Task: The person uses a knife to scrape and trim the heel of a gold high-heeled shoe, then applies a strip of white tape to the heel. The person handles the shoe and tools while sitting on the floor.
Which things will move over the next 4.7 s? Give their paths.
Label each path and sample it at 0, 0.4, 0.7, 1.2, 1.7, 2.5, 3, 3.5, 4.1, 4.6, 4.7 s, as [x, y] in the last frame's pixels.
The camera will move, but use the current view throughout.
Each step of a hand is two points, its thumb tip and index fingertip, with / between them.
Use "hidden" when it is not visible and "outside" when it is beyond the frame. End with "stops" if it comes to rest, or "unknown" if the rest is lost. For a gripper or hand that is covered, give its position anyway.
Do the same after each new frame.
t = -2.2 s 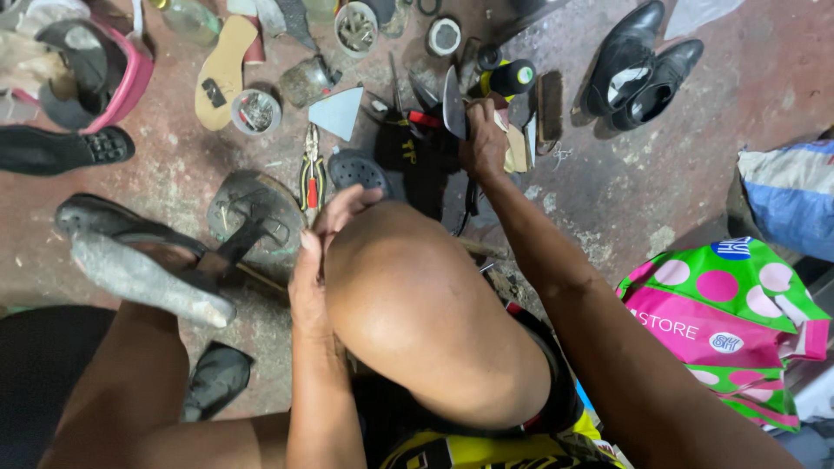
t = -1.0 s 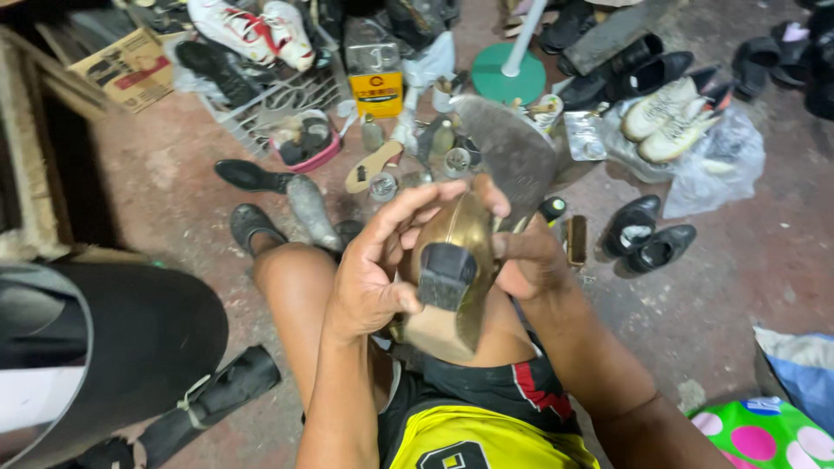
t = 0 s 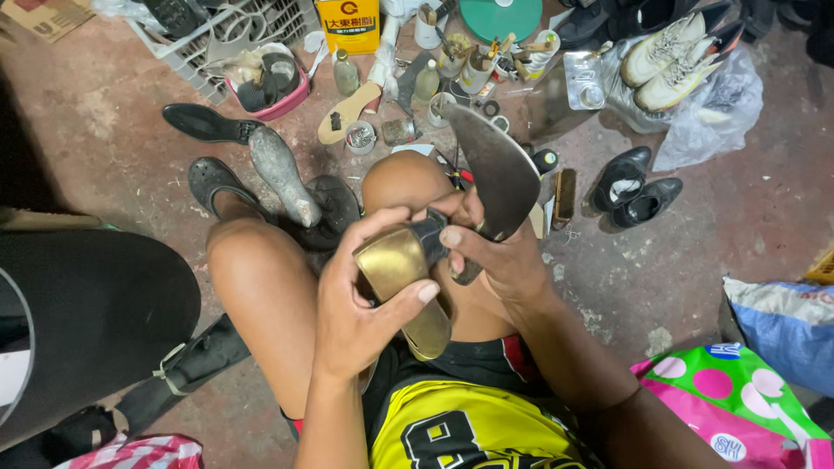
gold high-heeled shoe: [404, 271] [407, 264] [413, 264] [419, 265] [419, 258] [424, 256] [425, 256] [424, 255] [443, 257] [437, 259] [434, 260]
wide curved-blade knife: [499, 182] [513, 177] [514, 175] [477, 265] [469, 251] [472, 256] [476, 250] [476, 247] [486, 253] [488, 261] [487, 262]
left hand: [431, 283]/[395, 214] [431, 251]/[395, 221] [452, 274]/[401, 207] [455, 274]/[422, 211] [456, 262]/[419, 209] [457, 265]/[426, 211] [458, 269]/[430, 211] [457, 268]/[430, 209] [478, 279]/[437, 214] [466, 275]/[440, 226] [464, 277]/[439, 227]
right hand: [449, 233]/[476, 222] [561, 181]/[492, 194] [500, 199]/[500, 186] [456, 230]/[453, 213] [448, 230]/[447, 203] [450, 230]/[447, 199] [449, 227]/[447, 198] [450, 235]/[444, 199] [472, 248]/[465, 220] [467, 260]/[466, 222] [468, 258]/[466, 226]

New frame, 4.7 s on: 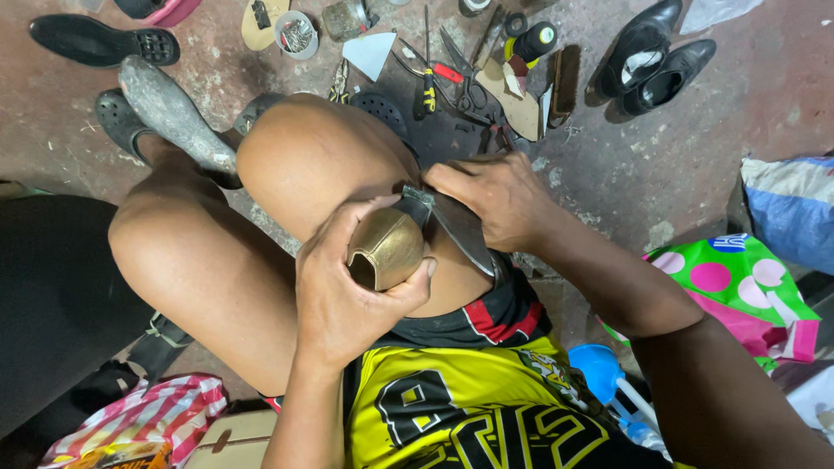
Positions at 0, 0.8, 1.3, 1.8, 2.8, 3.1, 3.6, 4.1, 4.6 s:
gold high-heeled shoe: [388, 245] [392, 246] [393, 246] [402, 249] [405, 265] [410, 267] [408, 276] [396, 294] [378, 299]
wide curved-blade knife: [461, 227] [454, 214] [450, 205] [458, 230] [453, 232] [452, 224] [472, 258] stops
left hand: [427, 261]/[391, 203] [429, 265]/[393, 202] [431, 268]/[399, 199] [428, 256]/[397, 208] [429, 262]/[403, 222] [428, 270]/[410, 223] [428, 286]/[422, 232] [416, 322]/[432, 259] [414, 404]/[395, 371]
right hand: [438, 223]/[434, 185] [433, 221]/[438, 182] [443, 220]/[433, 176] [447, 230]/[443, 193] [435, 232]/[436, 197] [461, 228]/[437, 189] [451, 244]/[447, 211] [456, 256]/[449, 219] [463, 260]/[452, 226]

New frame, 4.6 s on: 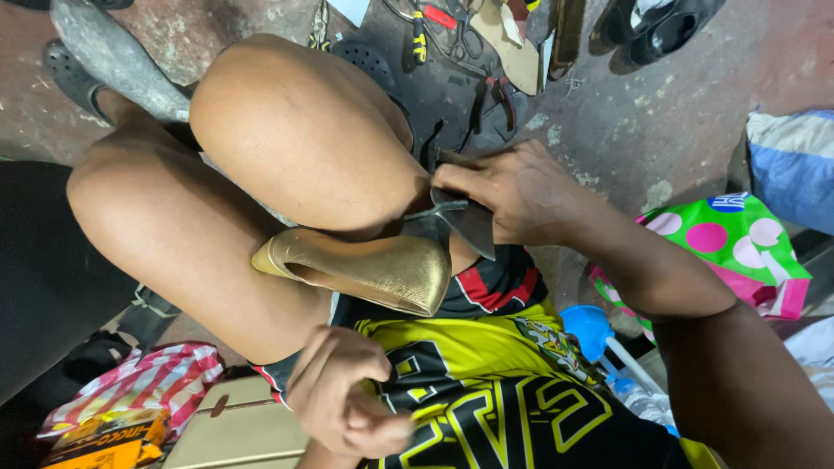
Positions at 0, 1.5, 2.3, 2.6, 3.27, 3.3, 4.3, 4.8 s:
gold high-heeled shoe: [362, 267] [319, 246] [316, 234] [310, 232] [323, 233] [323, 232] [315, 227] [309, 255]
wide curved-blade knife: [468, 221] [464, 265] [457, 251] [451, 242] [441, 230] [441, 231] [434, 226] [476, 168]
left hand: [401, 377]/[382, 342] [369, 275]/[406, 254] [369, 269]/[406, 248] [366, 264]/[402, 243] [369, 254]/[403, 236] [369, 256]/[402, 238] [362, 255]/[396, 236] [336, 281]/[386, 228]
right hand: [455, 226]/[443, 188] [456, 247]/[432, 200] [446, 247]/[440, 203] [449, 236]/[432, 194] [455, 249]/[422, 187] [451, 246]/[426, 189] [429, 252]/[422, 186] [438, 191]/[422, 172]

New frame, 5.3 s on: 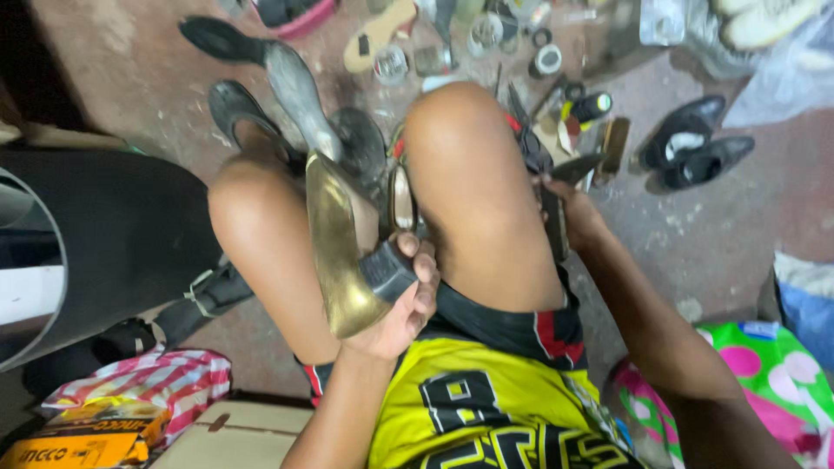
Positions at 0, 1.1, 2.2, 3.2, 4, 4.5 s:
gold high-heeled shoe: [349, 254] [330, 224] [310, 224] [365, 219] [321, 197] [321, 197]
wide curved-blade knife: [563, 189] [558, 158] stops
roll of white masking tape: hidden hidden hidden [527, 107] [471, 233] [467, 236]
left hand: [333, 267]/[409, 244] [387, 229]/[403, 217] [400, 234]/[410, 229] [387, 269]/[365, 257] [385, 299]/[374, 280] [396, 276]/[386, 268]
right hand: [547, 179]/[533, 185] outside outside [518, 130]/[489, 106] [464, 215]/[461, 191] [469, 204]/[474, 185]

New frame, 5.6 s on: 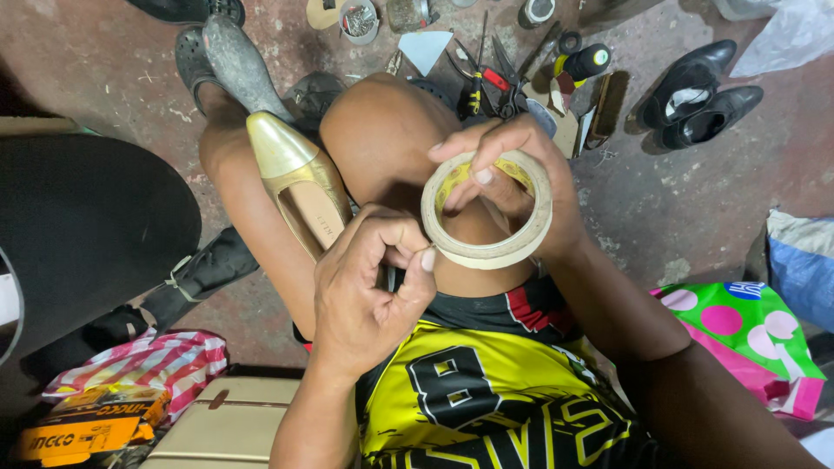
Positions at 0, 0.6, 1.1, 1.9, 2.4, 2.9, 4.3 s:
gold high-heeled shoe: [300, 189] [300, 189] [300, 189] [300, 189] [292, 173] [296, 262] [365, 296]
roll of white masking tape: [486, 207] [494, 207] [505, 224] [469, 278] [501, 345] [498, 338] [508, 270]
left hand: [431, 250]/[417, 241] [418, 258]/[403, 256] [423, 282]/[405, 268] [402, 300]/[423, 253] [342, 261]/[370, 209] [328, 263]/[332, 239] [429, 288]/[415, 286]
right hand: [485, 174]/[483, 162] [483, 193]/[510, 178] [519, 273]/[509, 195] [471, 284]/[469, 275] [468, 321]/[462, 342] [467, 326]/[464, 346] [490, 296]/[486, 271]

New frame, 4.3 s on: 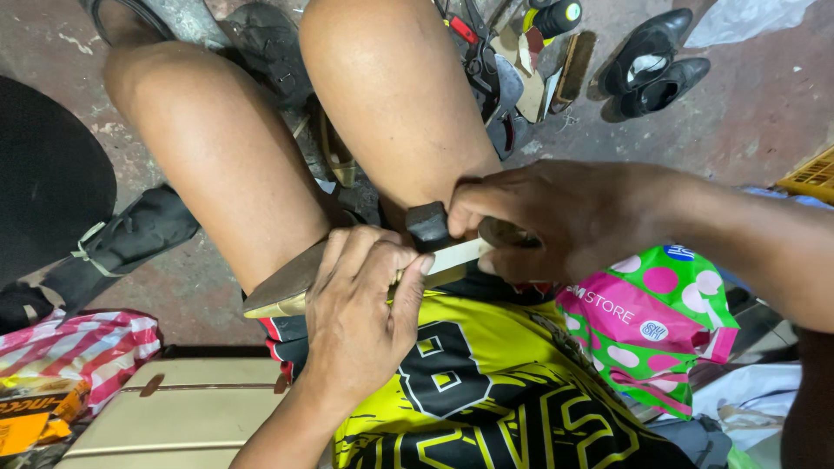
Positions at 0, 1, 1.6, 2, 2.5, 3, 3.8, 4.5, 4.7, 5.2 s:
roll of white masking tape: [515, 241] [552, 235] [558, 230] [555, 227] [552, 225] [551, 228] [553, 253] [552, 244] stops
left hand: [427, 261]/[411, 259] [407, 251]/[390, 252] unknown
right hand: [492, 269]/[484, 242] [473, 236]/[502, 239] [469, 232]/[499, 245] [469, 232]/[498, 247] [473, 230]/[496, 239] [472, 221]/[495, 230] [472, 237]/[503, 236] [464, 225]/[491, 238] [467, 233]/[504, 239] [469, 228]/[509, 236]

